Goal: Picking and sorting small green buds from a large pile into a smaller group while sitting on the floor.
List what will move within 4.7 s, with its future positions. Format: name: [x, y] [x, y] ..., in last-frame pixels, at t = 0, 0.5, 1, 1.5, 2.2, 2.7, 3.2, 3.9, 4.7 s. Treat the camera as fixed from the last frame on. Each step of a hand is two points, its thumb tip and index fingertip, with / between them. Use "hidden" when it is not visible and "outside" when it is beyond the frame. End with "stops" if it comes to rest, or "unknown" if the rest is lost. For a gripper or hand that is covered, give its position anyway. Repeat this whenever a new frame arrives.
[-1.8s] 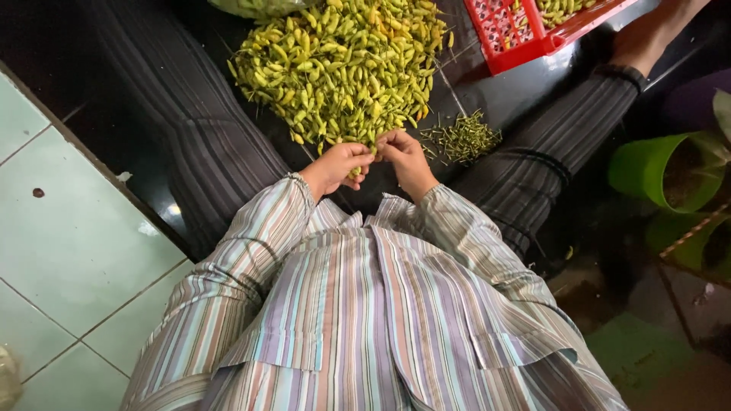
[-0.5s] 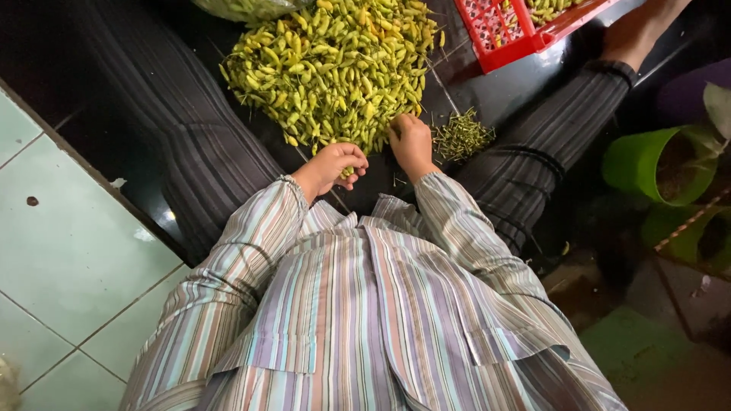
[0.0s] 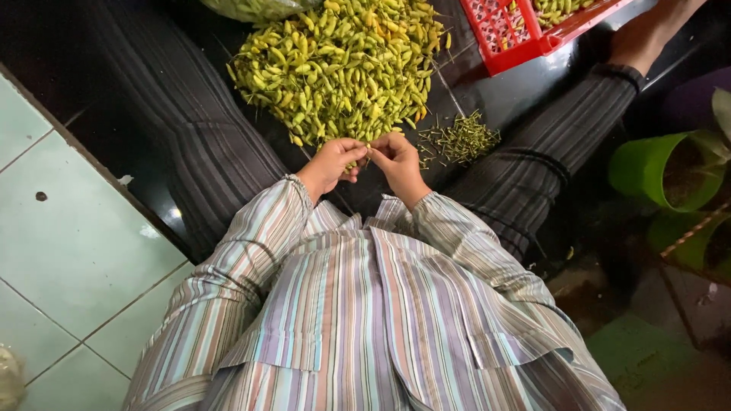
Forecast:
left hand: [365, 150]/[367, 152] [372, 162]/[368, 164] [371, 163]/[369, 169] [363, 160]/[366, 163] [370, 158]/[365, 164] [361, 153]/[362, 159] [362, 150]/[365, 158] stops
right hand: [368, 153]/[372, 146] [369, 155]/[373, 156] [418, 141]/[425, 135] [396, 136]/[396, 137] [370, 153]/[374, 153] [386, 146]/[390, 140] [392, 148]/[390, 134] [369, 157]/[373, 159] [408, 133]/[411, 130]

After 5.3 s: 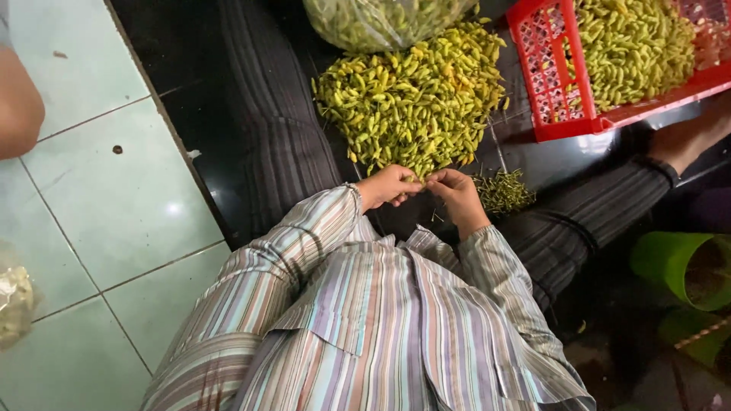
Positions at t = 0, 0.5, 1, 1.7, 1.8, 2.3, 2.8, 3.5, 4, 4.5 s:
handful of green chilies: hidden hidden [398, 192] [397, 189] [395, 194] [398, 189] [395, 170] [404, 176] [402, 179] [399, 171]
left hand: [420, 188]/[416, 188] [418, 190]/[414, 190] [417, 181]/[415, 186] [414, 177]/[416, 180] [419, 186]/[415, 188] [418, 180]/[414, 187] [410, 170]/[410, 178] [419, 183]/[417, 186] [417, 183]/[416, 187] [417, 172]/[417, 180]
right hand: [424, 185]/[427, 181] [459, 187]/[465, 184] [447, 164]/[464, 156] [430, 180]/[436, 184] [427, 178]/[435, 183] [456, 190]/[462, 180] [440, 177]/[444, 177] [431, 181]/[430, 184] [429, 184]/[433, 185] [437, 180]/[443, 177]

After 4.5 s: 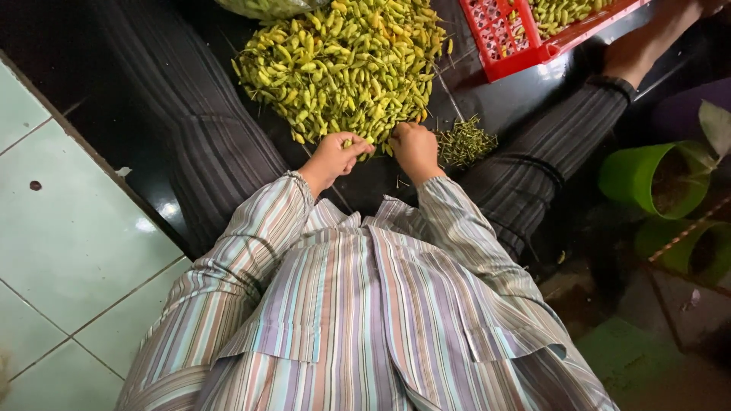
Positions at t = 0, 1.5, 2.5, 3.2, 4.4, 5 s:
handful of green chilies: [347, 144] [345, 144] [325, 139] hidden hidden hidden
left hand: [366, 141]/[368, 149] [357, 139]/[362, 148] [324, 120]/[324, 132] [373, 100]/[382, 99] [226, 210]/[213, 202] [260, 213]/[238, 203]
right hand: [393, 143]/[399, 138] [364, 151]/[363, 149] [346, 161]/[346, 155] [441, 129]/[436, 121] [397, 124]/[395, 123] [406, 113]/[408, 109]

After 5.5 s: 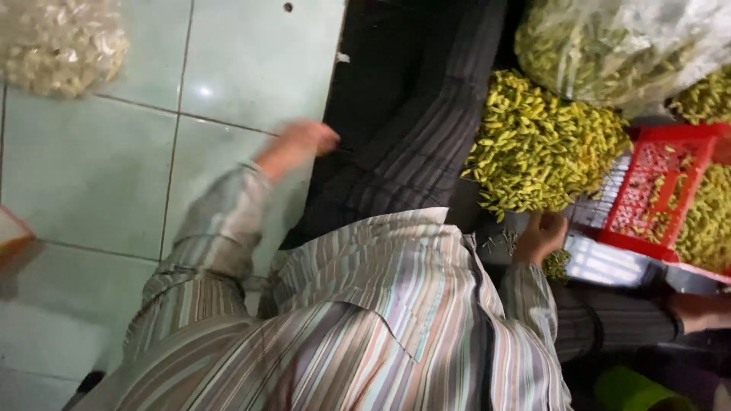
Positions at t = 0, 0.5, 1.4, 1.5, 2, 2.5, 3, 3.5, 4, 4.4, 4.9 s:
small yellow-green chili: hidden hidden [558, 219] [567, 224] [565, 220] [564, 229] [502, 209] [503, 212] [497, 201] hidden hidden
left hand: [314, 146]/[308, 144] [396, 76]/[383, 45] outside/[423, 4] outside [262, 221]/[273, 211] unknown
right hand: [540, 209]/[546, 213] [545, 214]/[550, 221] [562, 224]/[562, 228] [570, 227]/[569, 231] [565, 225]/[566, 232] [561, 236]/[567, 239] [499, 218]/[507, 214] [503, 217]/[504, 217] [511, 226]/[527, 221] [502, 214]/[507, 213] [509, 214]/[505, 218]

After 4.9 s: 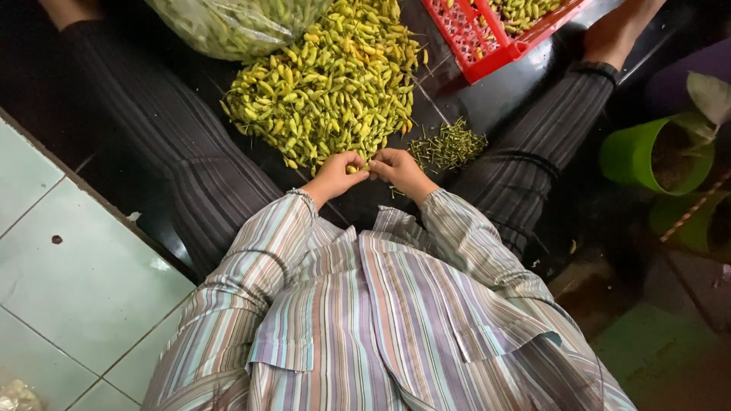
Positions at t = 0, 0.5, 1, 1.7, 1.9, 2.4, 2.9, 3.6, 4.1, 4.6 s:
small green chili: hidden hidden hidden hidden hidden hidden [383, 159] [368, 172] hidden hidden
left hand: [369, 176]/[364, 169] [366, 167]/[362, 172] [354, 159]/[358, 163] [367, 170]/[364, 164] [366, 172]/[363, 166] [362, 164]/[362, 169] [364, 169]/[364, 166] [368, 172]/[367, 175] [352, 152]/[355, 160] [368, 168]/[367, 164]
right hand: [372, 165]/[373, 170] [383, 155]/[389, 155] [363, 164]/[367, 164] [376, 156]/[376, 154] [371, 159]/[373, 158] [381, 162]/[385, 155] [385, 156]/[385, 159] [389, 150]/[392, 148] [383, 141]/[383, 146] [385, 160]/[382, 156]

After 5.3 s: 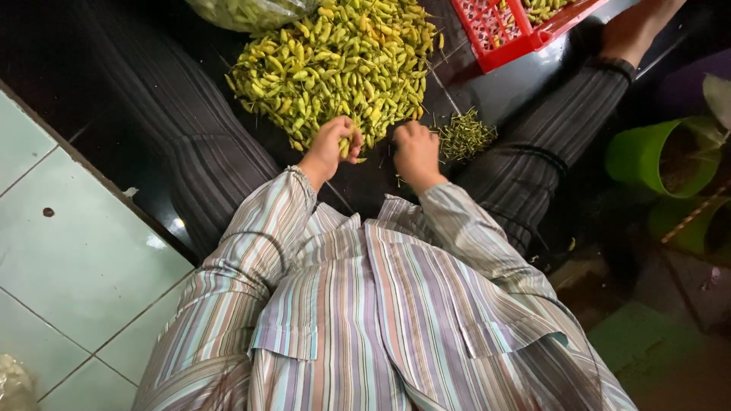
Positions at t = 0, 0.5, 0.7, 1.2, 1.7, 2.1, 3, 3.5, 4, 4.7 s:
handful of green chilies: [344, 146] [333, 151] hidden hidden hidden [323, 143] [339, 152] [346, 157] [339, 159] [335, 157]
left hand: [355, 130]/[358, 134] [337, 128]/[347, 144] [340, 126]/[348, 128] [360, 145]/[358, 146] [374, 155]/[372, 161] [320, 122]/[332, 132] [357, 144]/[359, 145] [361, 160]/[360, 159] [350, 142]/[350, 149] [349, 149]/[350, 147]
right hand: [401, 151]/[400, 141] [354, 165]/[353, 161] [356, 158]/[356, 153] [365, 142]/[367, 144] [419, 167]/[425, 163] [366, 156]/[370, 152] [361, 145]/[361, 143] [361, 152]/[365, 155] [375, 132]/[376, 130] [370, 122]/[367, 118]

